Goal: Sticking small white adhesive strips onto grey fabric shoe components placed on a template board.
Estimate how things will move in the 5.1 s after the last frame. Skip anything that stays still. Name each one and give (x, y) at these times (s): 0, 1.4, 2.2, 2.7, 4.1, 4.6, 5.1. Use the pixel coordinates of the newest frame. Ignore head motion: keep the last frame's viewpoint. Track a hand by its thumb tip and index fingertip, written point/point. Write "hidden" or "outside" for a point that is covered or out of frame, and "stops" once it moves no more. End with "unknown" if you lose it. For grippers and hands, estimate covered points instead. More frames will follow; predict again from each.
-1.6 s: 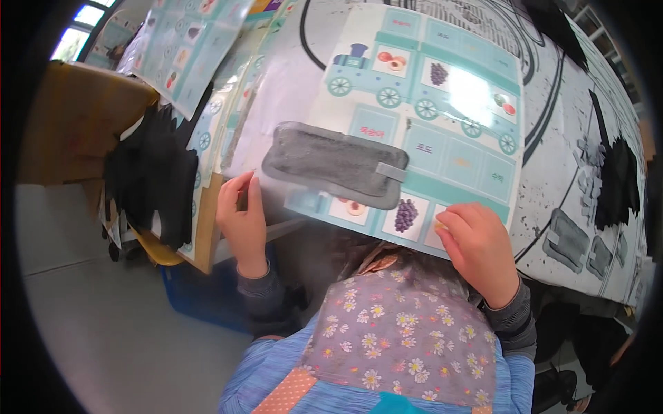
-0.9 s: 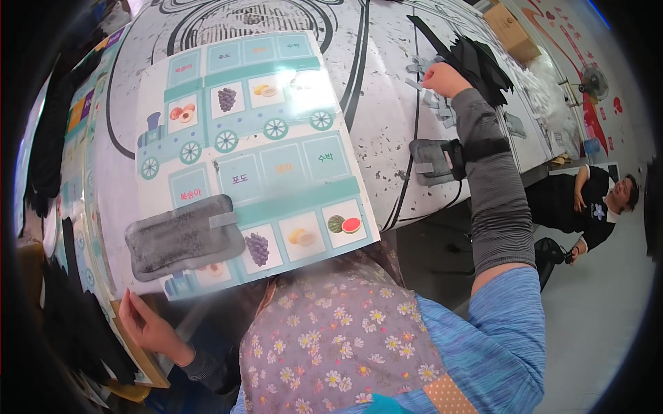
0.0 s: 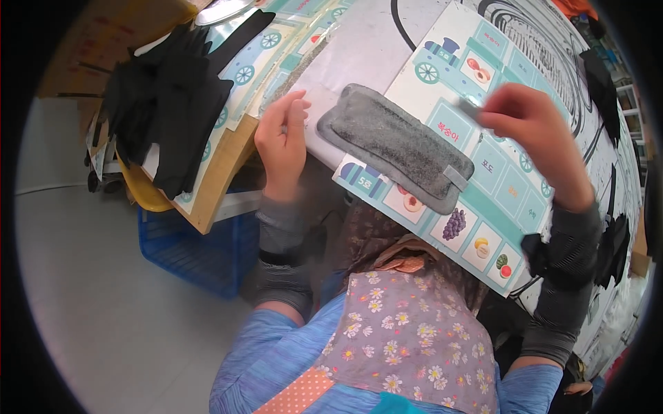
grey fabric shoe pad: (394, 148) (394, 148) (394, 148) (394, 148) (403, 149) (459, 166) (455, 168)
small pale adhesive strip: (468, 108) (357, 101) (358, 104) (356, 103) (374, 109) (433, 134) (418, 135)
left hand: (302, 106)/(304, 98) (327, 118)/(343, 103) (327, 113)/(342, 104) (334, 111)/(349, 103) (296, 98)/(298, 79) (294, 92)/(296, 76) (306, 103)/(309, 85)
right hand: (487, 120)/(489, 120) (368, 95)/(379, 82) (384, 140)/(381, 127) (385, 132)/(372, 113) (453, 183)/(456, 182) (518, 191)/(508, 184) (497, 188)/(489, 171)

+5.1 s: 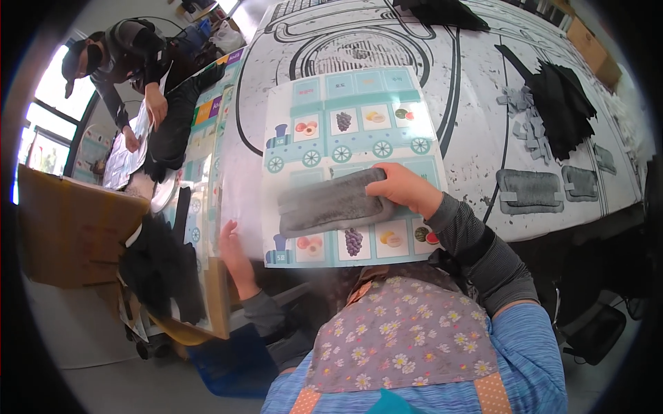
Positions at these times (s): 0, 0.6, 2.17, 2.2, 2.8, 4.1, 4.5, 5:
grey fabric shoe pad: (337, 204) (348, 203) (467, 116) (469, 118) (468, 127) (623, 153) (598, 131) (596, 125)
small pale adhesive strip: (287, 210) (304, 188) (513, 105) (514, 109) (514, 119) hidden hidden hidden
left hand: (229, 236)/(229, 222) (230, 234)/(232, 223) (233, 232)/(233, 224) (233, 232)/(233, 224) (233, 232)/(232, 225) (222, 228)/(225, 227) (223, 228)/(226, 226) (241, 220)/(245, 223)
right hand: (367, 191)/(364, 183) (382, 209)/(378, 197) (455, 142)/(450, 132) (458, 140)/(454, 132) (459, 141)/(456, 138) (625, 159)/(628, 158) (612, 139)/(609, 145) (640, 188)/(638, 176)

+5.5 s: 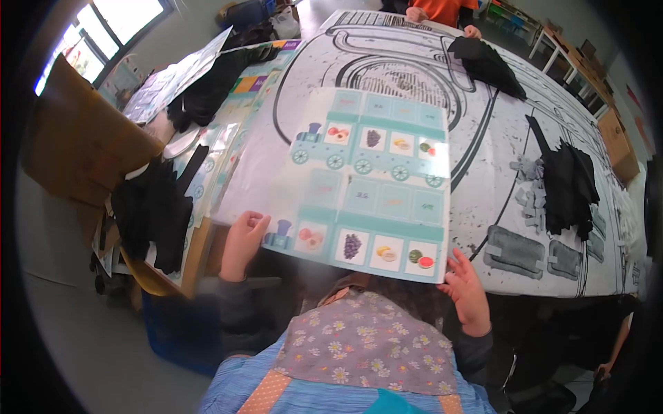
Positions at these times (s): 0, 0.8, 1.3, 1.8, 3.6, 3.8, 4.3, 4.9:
laminated fruit train template board: (368, 181) (372, 159) (377, 145) (362, 163) (245, 34) (218, 59) hidden hidden
laminated board carrying grey pads: (178, 81) (178, 81) (178, 81) (178, 81) (190, 17) (195, 24) (211, 64) (211, 64)
left hand: (275, 212)/(269, 214) (287, 217)/(278, 218) (240, 120)/(245, 121) (221, 64)/(229, 70) (174, 52)/(181, 42) (183, 58)/(191, 49) (210, 98)/(215, 100) (353, 293)/(352, 290)
right hand: (454, 277)/(458, 254) (443, 245)/(446, 227) (450, 228)/(450, 215) (435, 256)/(434, 248) (250, 63)/(254, 65) (232, 99)/(239, 104) (352, 273)/(342, 254) (349, 278)/(346, 273)

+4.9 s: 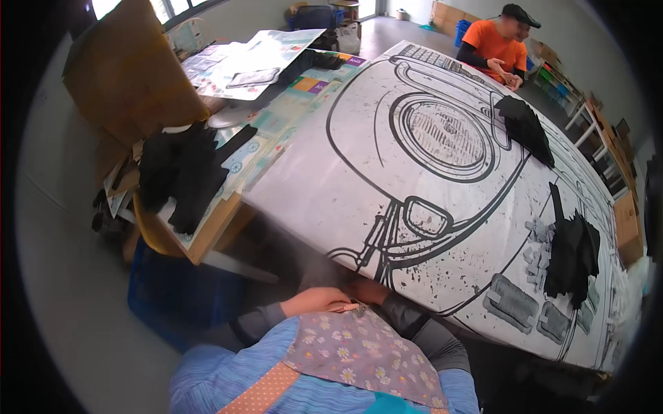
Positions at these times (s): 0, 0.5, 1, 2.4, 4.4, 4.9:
white earbud case: hidden hidden hidden (399, 245) (416, 242) (413, 241)
left hand: (347, 306)/(346, 304) (350, 304)/(357, 295) (345, 302)/(350, 297) (384, 253)/(409, 243) unknown
right hand: (343, 293)/(340, 288) (357, 280)/(345, 284) (327, 256)/(313, 261) (390, 258)/(398, 232) (420, 241)/(430, 225) (432, 239)/(431, 235)

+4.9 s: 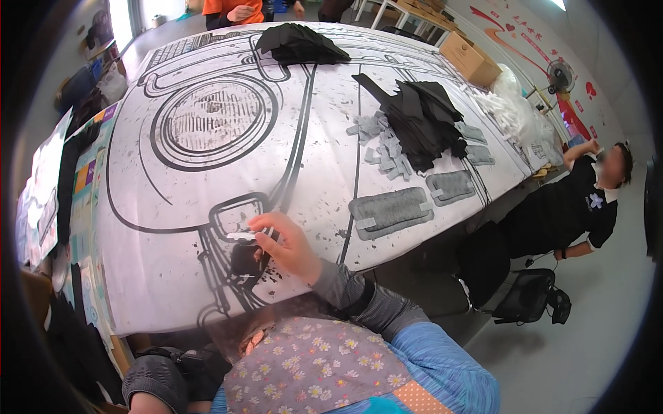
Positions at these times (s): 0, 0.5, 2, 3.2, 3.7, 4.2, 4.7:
white earbud case: (245, 253) (244, 261) (246, 246) (246, 260) (243, 262) (237, 348) (238, 345)
small white earbud: hidden (208, 313) (247, 276) hidden hidden hidden hidden
right hand: (258, 236)/(255, 231) (257, 258)/(253, 252) (257, 261)/(254, 261) (271, 272)/(259, 265) (247, 282)/(244, 252) (252, 367)/(231, 341) (237, 355)/(236, 341)

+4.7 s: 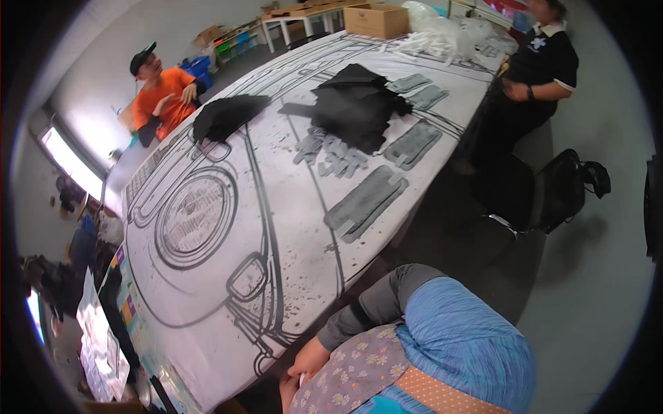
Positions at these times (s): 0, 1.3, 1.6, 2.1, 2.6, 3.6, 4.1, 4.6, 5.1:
left hand: (302, 355)/(300, 350) (313, 351)/(310, 345) (315, 361)/(313, 354) (255, 335)/(250, 332) (269, 325)/(262, 317) (267, 323)/(261, 318) (270, 321)/(263, 317) (253, 341)/(254, 331) outside
right hand: (306, 387)/(302, 376) (317, 363)/(316, 360) (291, 326)/(299, 320) (292, 304)/(311, 300) (300, 301)/(318, 296) (301, 297)/(317, 294) (309, 289)/(322, 288) (311, 285)/(323, 285) (313, 282)/(323, 283)

